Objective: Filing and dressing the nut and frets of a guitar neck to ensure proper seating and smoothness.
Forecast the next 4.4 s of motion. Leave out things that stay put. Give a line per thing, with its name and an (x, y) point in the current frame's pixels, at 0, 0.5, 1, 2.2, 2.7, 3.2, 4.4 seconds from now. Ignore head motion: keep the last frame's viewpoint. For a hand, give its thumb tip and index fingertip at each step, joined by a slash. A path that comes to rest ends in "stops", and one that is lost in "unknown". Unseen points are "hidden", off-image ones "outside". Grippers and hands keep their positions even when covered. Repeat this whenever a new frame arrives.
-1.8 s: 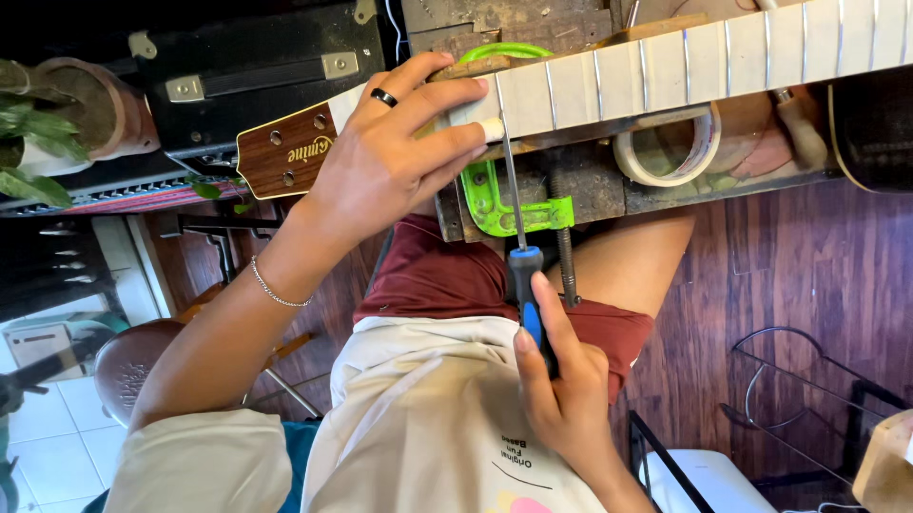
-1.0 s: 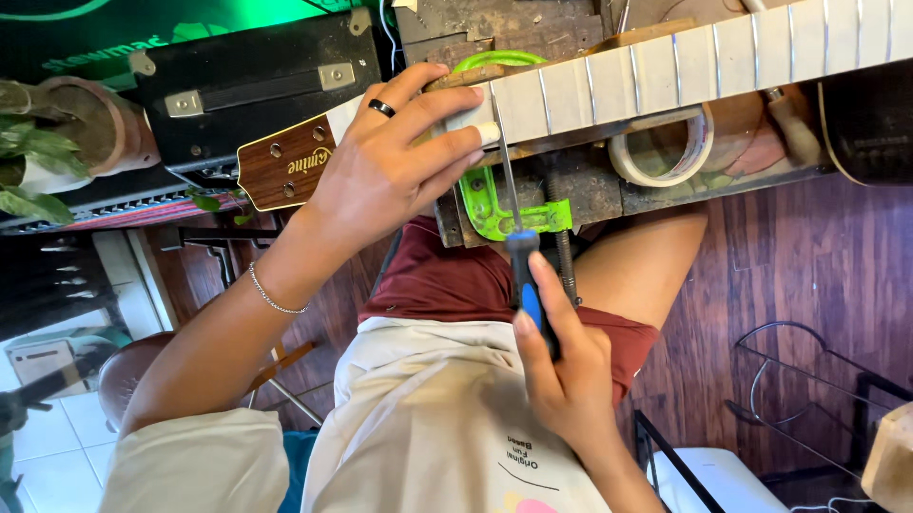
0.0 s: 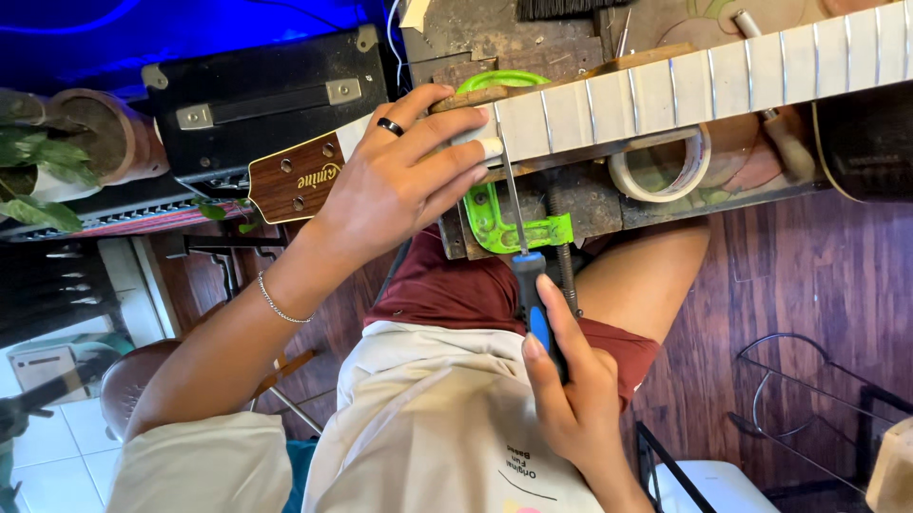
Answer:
metal file with black and blue handle: (526, 261) (518, 214) (528, 263) (529, 211) (540, 250) (529, 221) (523, 194)
acoustic guitar with taped fretboard: (816, 60) (813, 62) (812, 60) (814, 49) (816, 48) (815, 44) (803, 73)
left hand: (481, 164)/(478, 153) (482, 166)/(477, 151) (483, 169)/(478, 154) (484, 165)/(479, 151) (485, 166)/(481, 149) (485, 164)/(476, 139) (489, 171)/(470, 126)
right hand: (533, 344)/(543, 285) (527, 294)/(539, 234) (536, 346)/(546, 283) (564, 282)/(550, 224) (578, 321)/(561, 263) (562, 293)/(550, 234) (555, 269)/(548, 214)

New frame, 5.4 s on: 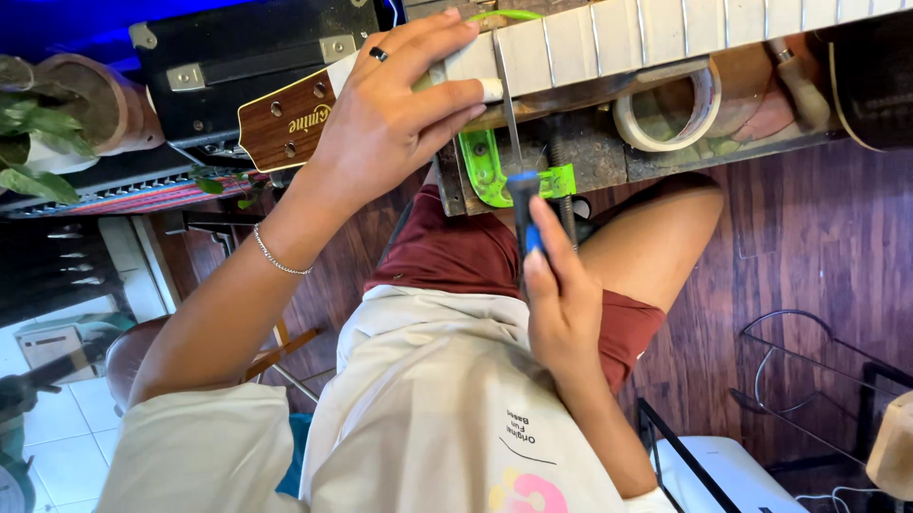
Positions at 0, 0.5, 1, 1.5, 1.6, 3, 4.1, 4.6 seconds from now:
metal file with black and blue handle: (522, 181) (520, 150) (537, 147) (529, 227) (529, 214) (522, 155) (562, 240) (619, 230)
acoustic guitar with taped fretboard: (837, 11) (839, 24) (839, 20) (839, 10) (838, 4) outside outside outside
left hand: (481, 99)/(476, 96) (482, 98)/(471, 89) (484, 102)/(470, 80) (483, 99)/(472, 92) (482, 102)/(470, 90) (488, 93)/(472, 78) (392, 150)/(425, 44) (391, 89)/outside
right hand: (537, 257)/(539, 206) (550, 222)/(540, 163) (568, 224)/(563, 164) (533, 298)/(533, 264) (529, 280)/(531, 241) (526, 245)/(539, 188) (577, 312)/(585, 267) (647, 324)/(655, 264)

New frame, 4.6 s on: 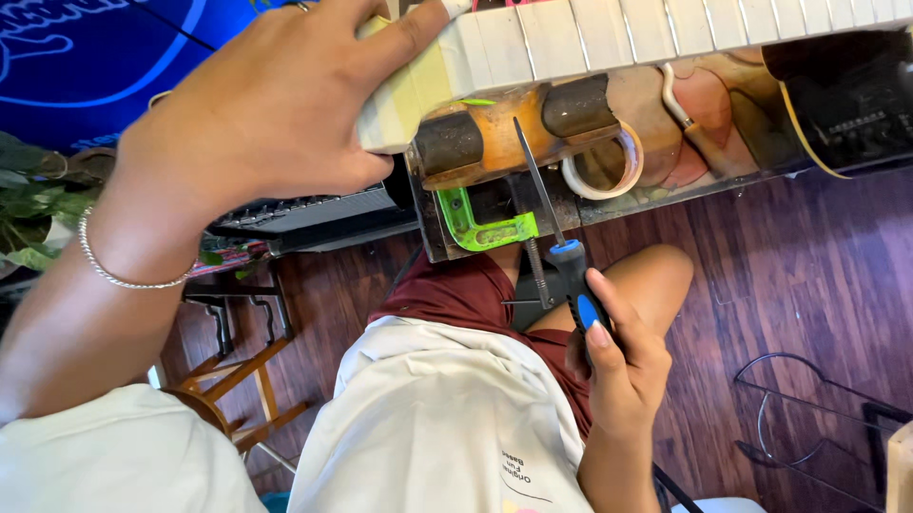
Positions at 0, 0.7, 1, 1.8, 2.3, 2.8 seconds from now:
metal file with black and blue handle: (566, 251) (549, 197) (548, 229) (547, 281) (553, 283) (584, 281)
acoustic guitar with taped fretboard: (803, 17) (896, 17) outside outside outside outside
left hand: (383, 150)/(440, 19) (364, 83)/(369, 9) (347, 68)/(303, 23) (348, 64)/(279, 35) (347, 64)/(298, 33) (341, 69)/(319, 10)
right hand: (597, 324)/(598, 277) (607, 242)/(598, 169) (614, 277)/(595, 216) (620, 331)/(593, 279) (624, 335)/(600, 284) (668, 349)/(638, 299)

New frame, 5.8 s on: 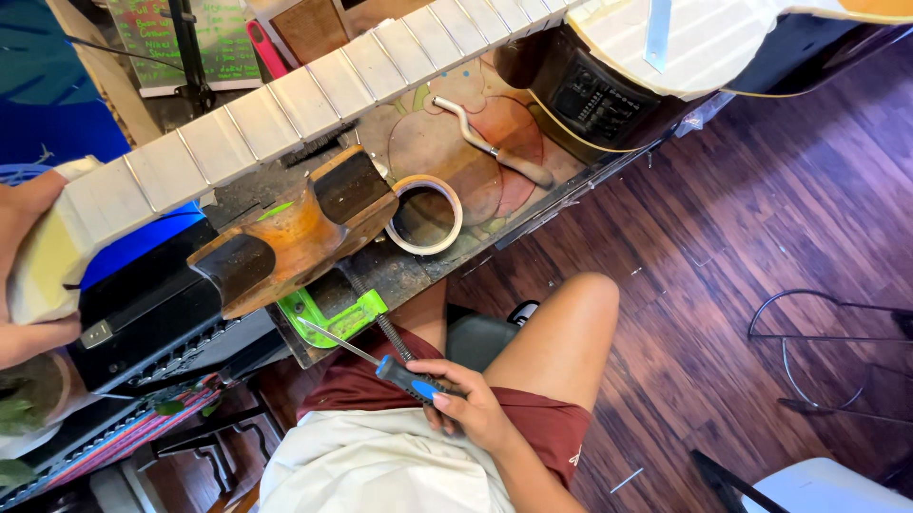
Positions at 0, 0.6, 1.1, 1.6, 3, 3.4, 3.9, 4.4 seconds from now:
metal file with black and blue handle: (385, 368) (392, 365) (387, 369) (387, 388) (330, 363) (319, 341) (317, 346) (301, 322)
acoustic guitar with taped fretboard: (439, 31) (435, 87) (443, 110) (440, 122) (324, 123) (318, 122) (310, 120) (325, 121)
left hand: (83, 318)/(85, 171) (163, 346)/(152, 233) (198, 352)/(193, 248) (208, 352)/(197, 248) (205, 308)/(213, 294) (209, 307)/(210, 290) (207, 304)/(207, 289) (210, 311)/(214, 288)
right hand: (434, 396)/(410, 367) (438, 392)/(416, 364) (434, 395)/(412, 369) (427, 432)/(415, 385) (351, 426)/(320, 384) (340, 405)/(310, 360) (338, 406)/(308, 364) (324, 380)/(295, 337)

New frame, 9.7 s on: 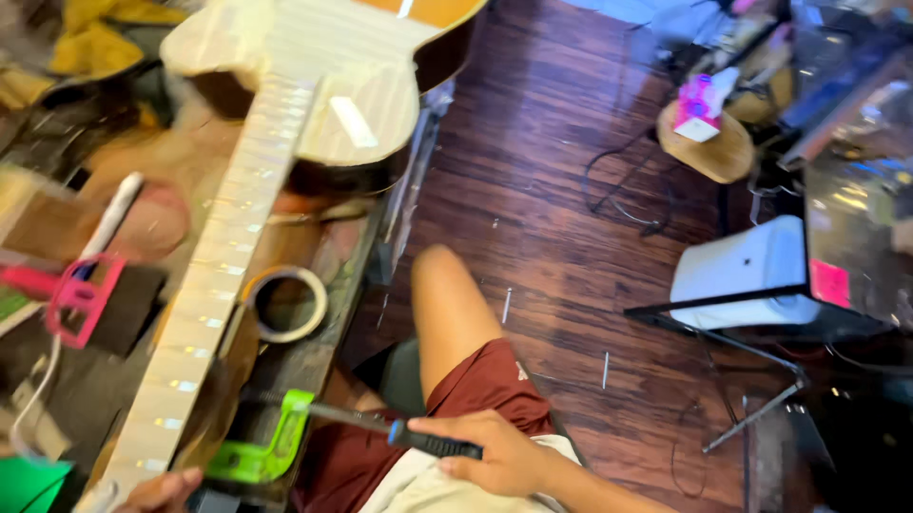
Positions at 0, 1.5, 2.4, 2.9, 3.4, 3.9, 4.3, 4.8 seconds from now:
metal file with black and blue handle: (395, 430) (295, 476) (251, 481) (252, 479) (256, 476) (261, 465) (222, 465) (234, 470)
acoustic guitar with taped fretboard: (247, 207) (156, 259) (129, 284) (136, 284) (142, 288) (158, 271) (165, 276) (170, 272)
left hand: outside/(171, 481) outside/(131, 508) outside/(118, 508) outside outside/(123, 510) outside/(132, 509) stops
right hand: (438, 465)/(413, 425) outside/(309, 494) outside/(269, 482) (306, 507)/(256, 492) (310, 505)/(262, 489) (312, 497)/(278, 460) (287, 492)/(231, 471) (304, 490)/(240, 479)

